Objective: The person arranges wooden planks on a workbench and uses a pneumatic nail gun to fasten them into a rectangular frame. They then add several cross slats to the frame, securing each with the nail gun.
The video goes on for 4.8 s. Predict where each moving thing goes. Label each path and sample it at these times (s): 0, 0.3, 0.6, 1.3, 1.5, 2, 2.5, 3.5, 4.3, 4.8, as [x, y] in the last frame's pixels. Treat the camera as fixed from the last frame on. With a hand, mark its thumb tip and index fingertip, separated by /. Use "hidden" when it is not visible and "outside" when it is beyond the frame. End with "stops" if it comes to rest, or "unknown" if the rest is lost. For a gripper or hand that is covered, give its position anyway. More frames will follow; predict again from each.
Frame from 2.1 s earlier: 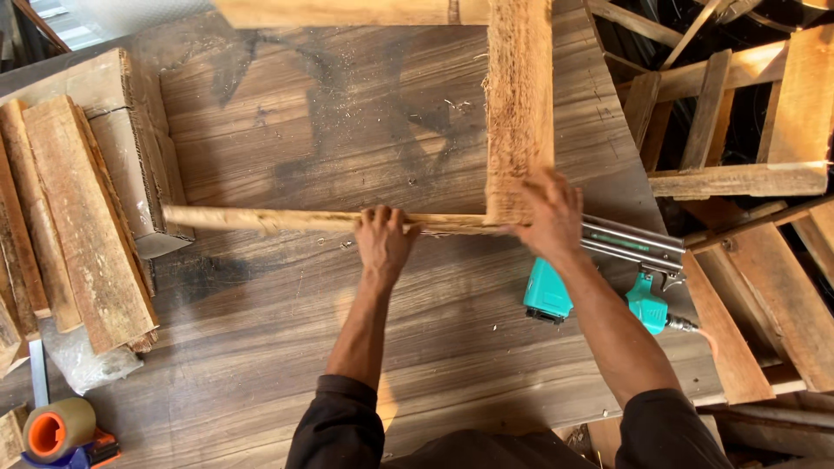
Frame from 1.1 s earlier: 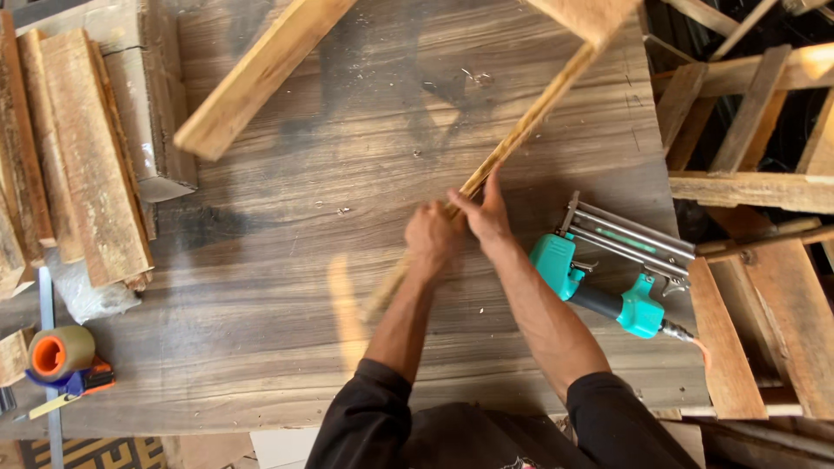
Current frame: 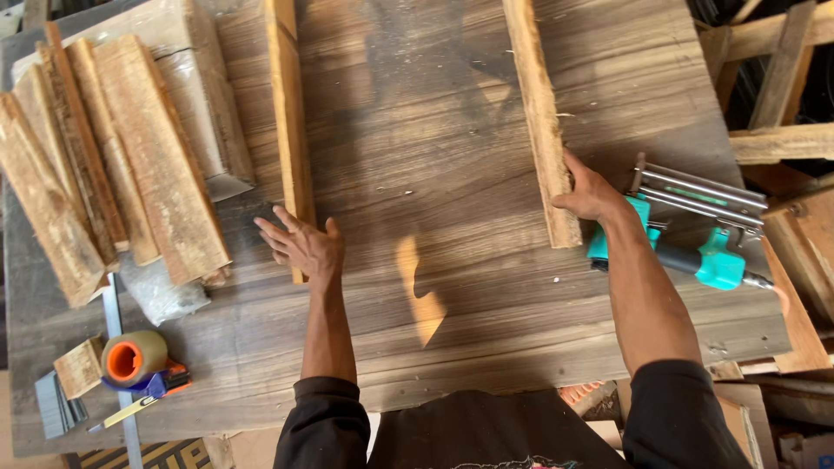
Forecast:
U-shaped wooden frame: [540, 111] [458, 151] [355, 208] stops
wide flat wooden plank: [162, 159] [162, 159] [162, 159] [162, 159] [155, 160] [338, 152] [453, 257] stops
left hand: [331, 224]/[277, 209] [300, 276]/[291, 271] [255, 281]/[243, 285] [194, 268]/[190, 268] [198, 266]/[194, 264] [236, 279]/[231, 254] [275, 304]/[283, 281] [341, 323]/[320, 280] stops
right hand: [551, 206]/[559, 147] [540, 238]/[567, 185] [372, 250]/[374, 204] [230, 252]/[241, 241] [222, 263]/[229, 251] [277, 258]/[284, 230] [345, 287]/[362, 280] [371, 295]/[375, 297] [349, 319]/[337, 271] [345, 319]/[339, 283]

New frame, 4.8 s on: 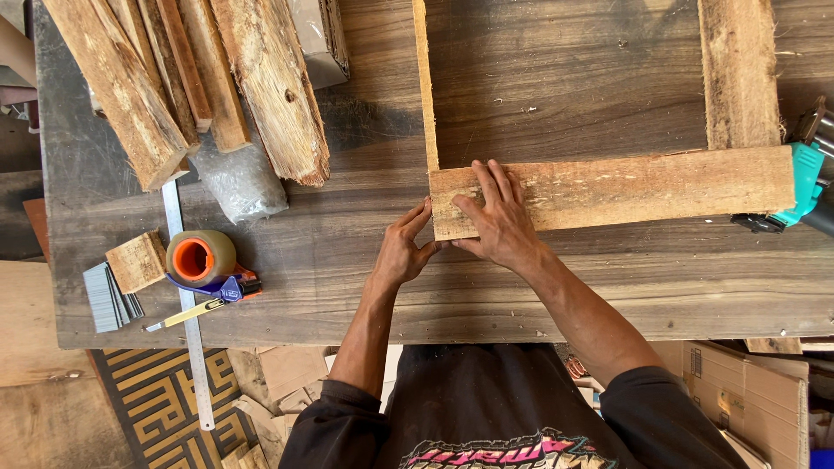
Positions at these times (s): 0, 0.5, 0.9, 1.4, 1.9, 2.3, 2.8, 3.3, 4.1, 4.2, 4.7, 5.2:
teal pneumatic nail gun: [811, 179] [811, 179] [811, 179] [811, 179] [811, 179] [811, 179] [811, 179] [811, 179] [811, 179] [811, 179] [811, 179] [785, 180]
left hand: [449, 245]/[433, 202] [442, 245]/[426, 189] [440, 246]/[426, 185] [444, 244]/[427, 186] [449, 243]/[430, 193] [447, 239]/[433, 209] [446, 241]/[434, 210] [447, 238]/[436, 210] [441, 204]/[430, 199] [446, 202]/[431, 200] [630, 199]/[638, 156] [800, 266]/[817, 222]
right hand: [456, 243]/[457, 201] [454, 243]/[454, 200] [459, 243]/[455, 202] [460, 241]/[450, 196] [465, 242]/[451, 198] [459, 241]/[450, 196] [463, 242]/[450, 199] [459, 242]/[451, 198] [459, 240]/[455, 189] [457, 244]/[451, 189] [723, 199]/[765, 173] [788, 223]/[809, 180]

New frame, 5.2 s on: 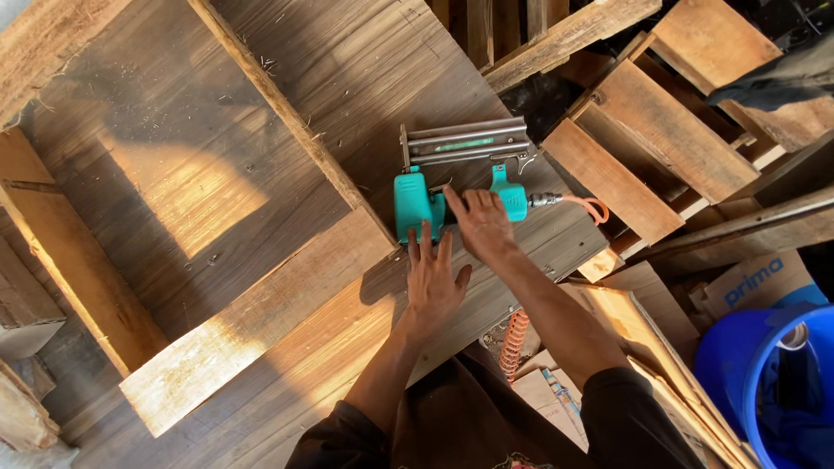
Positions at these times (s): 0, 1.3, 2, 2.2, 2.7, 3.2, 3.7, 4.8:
wide flat wooden plank: [261, 317] [295, 307] [330, 269] [337, 265] [349, 270] [345, 273] stops
teal pneumatic nail gun: [459, 180] [181, 345] [156, 312] [155, 313] [149, 337] [143, 341] [156, 353] [160, 367]
left hand: [467, 267]/[448, 232] outside/[9, 455] [164, 409]/[166, 389] [179, 400]/[171, 386] [191, 399]/[162, 390] [183, 401]/[153, 392] [189, 406]/[158, 400] [188, 410]/[151, 403]
right hand: [466, 221]/[447, 188] [126, 450]/[142, 423] [101, 402]/[127, 361] [95, 403]/[122, 362] [85, 412]/[114, 372] [69, 424]/[97, 387] [87, 443]/[115, 401] [91, 454]/[113, 417]

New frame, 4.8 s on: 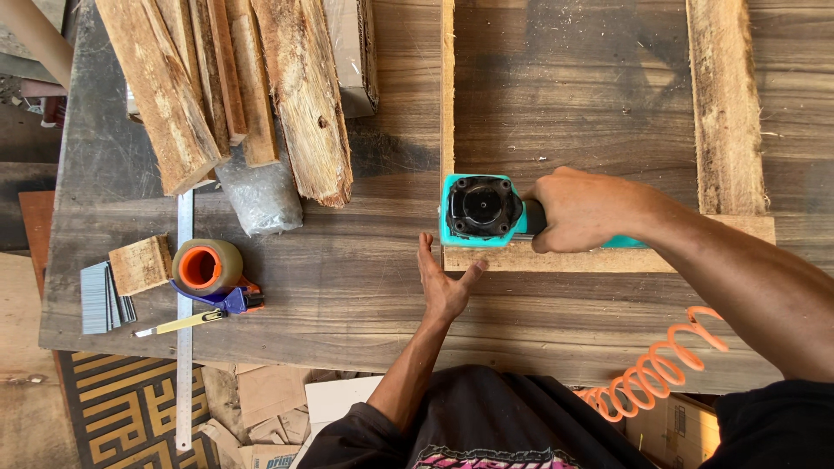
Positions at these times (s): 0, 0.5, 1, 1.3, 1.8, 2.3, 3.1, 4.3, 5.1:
wide flat wooden plank: [609, 254] [607, 260] [604, 258] [605, 259] [605, 258] [604, 257] [607, 234] [607, 245] [600, 243]
teal pneumatic nail gun: [515, 215] [513, 231] [510, 236] [510, 251] [513, 252] [510, 247] [606, 256] [821, 282] [818, 292]
left hand: [483, 265]/[421, 232] [484, 265]/[420, 234] [481, 265]/[407, 234] [480, 267]/[406, 236] [484, 266]/[404, 238] [479, 270]/[403, 239] [474, 260]/[434, 237] [745, 238]/[713, 213] [742, 230]/[710, 218]
right hand: [536, 250]/[542, 232] [535, 264]/[545, 245] [534, 269]/[537, 249] [532, 282]/[536, 256] [533, 286]/[538, 259] [535, 279]/[536, 254] [616, 291]/[614, 242] [737, 307]/[769, 289] [721, 276]/[722, 282]

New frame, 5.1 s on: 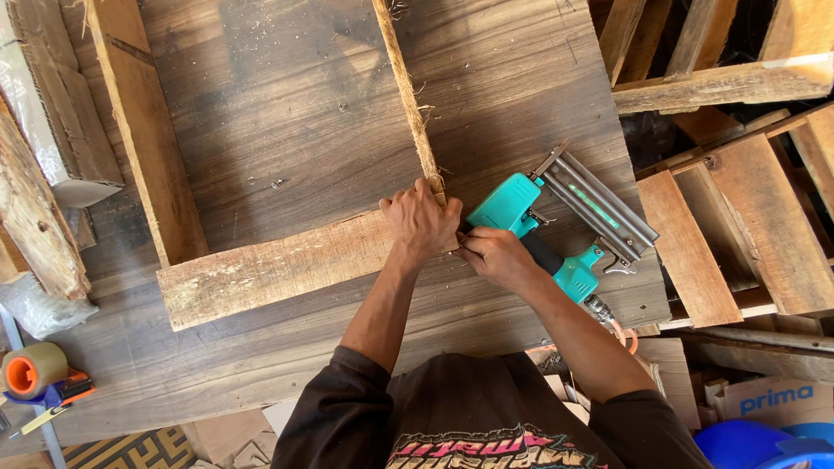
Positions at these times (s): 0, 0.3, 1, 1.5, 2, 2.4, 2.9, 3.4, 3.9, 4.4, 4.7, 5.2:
teal pneumatic nail gun: [560, 232] [560, 232] [560, 232] [559, 222] [561, 224] [542, 210] [465, 173] [464, 170] [471, 185] [477, 202] [471, 201] [469, 200]
left hand: [446, 203]/[428, 196] [444, 201]/[429, 200] [449, 196]/[429, 193] [443, 186]/[432, 182] [416, 181]/[416, 178] [390, 183]/[401, 187] stops
right hand: [456, 248]/[464, 252] [454, 250]/[467, 254] [452, 253]/[469, 248] [527, 268]/[552, 216] [544, 255]/[564, 238] [542, 260]/[581, 238] [498, 208]/[518, 178] [497, 200]/[520, 171] [498, 217]/[520, 192] [496, 240]/[522, 200] [495, 236]/[518, 201] [505, 221]/[521, 204]

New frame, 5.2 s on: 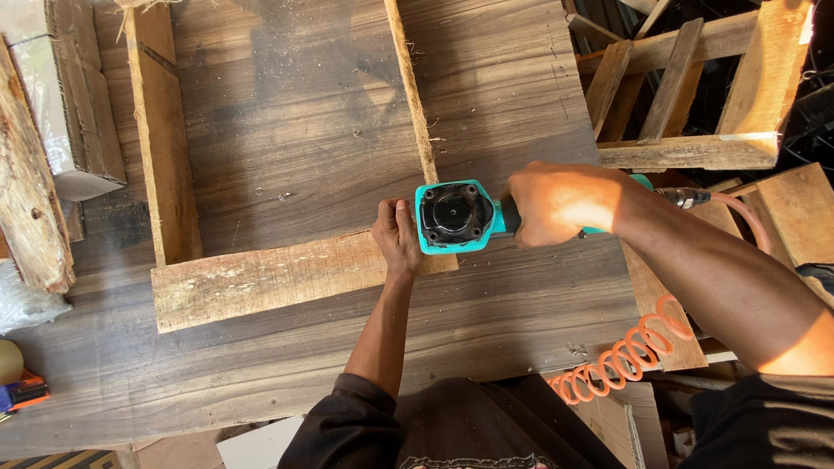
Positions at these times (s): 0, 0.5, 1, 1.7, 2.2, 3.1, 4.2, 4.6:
teal pneumatic nail gun: [487, 216] [509, 223] [508, 241] [495, 245] [530, 249] [509, 254] [571, 230] [554, 251]
left hand: [400, 203]/[408, 209] [398, 201]/[409, 209] [399, 202]/[409, 210] [398, 201]/[410, 211] [400, 198]/[411, 210] [402, 199]/[412, 210] [447, 209]/[425, 202] [450, 219]/[431, 206]
right hand: [516, 239]/[529, 226] [530, 252]/[546, 235] [531, 279]/[547, 254] [527, 269]/[545, 257] [556, 283]/[569, 268] [534, 282]/[542, 258] [559, 248]/[563, 241] [516, 283]/[535, 260]

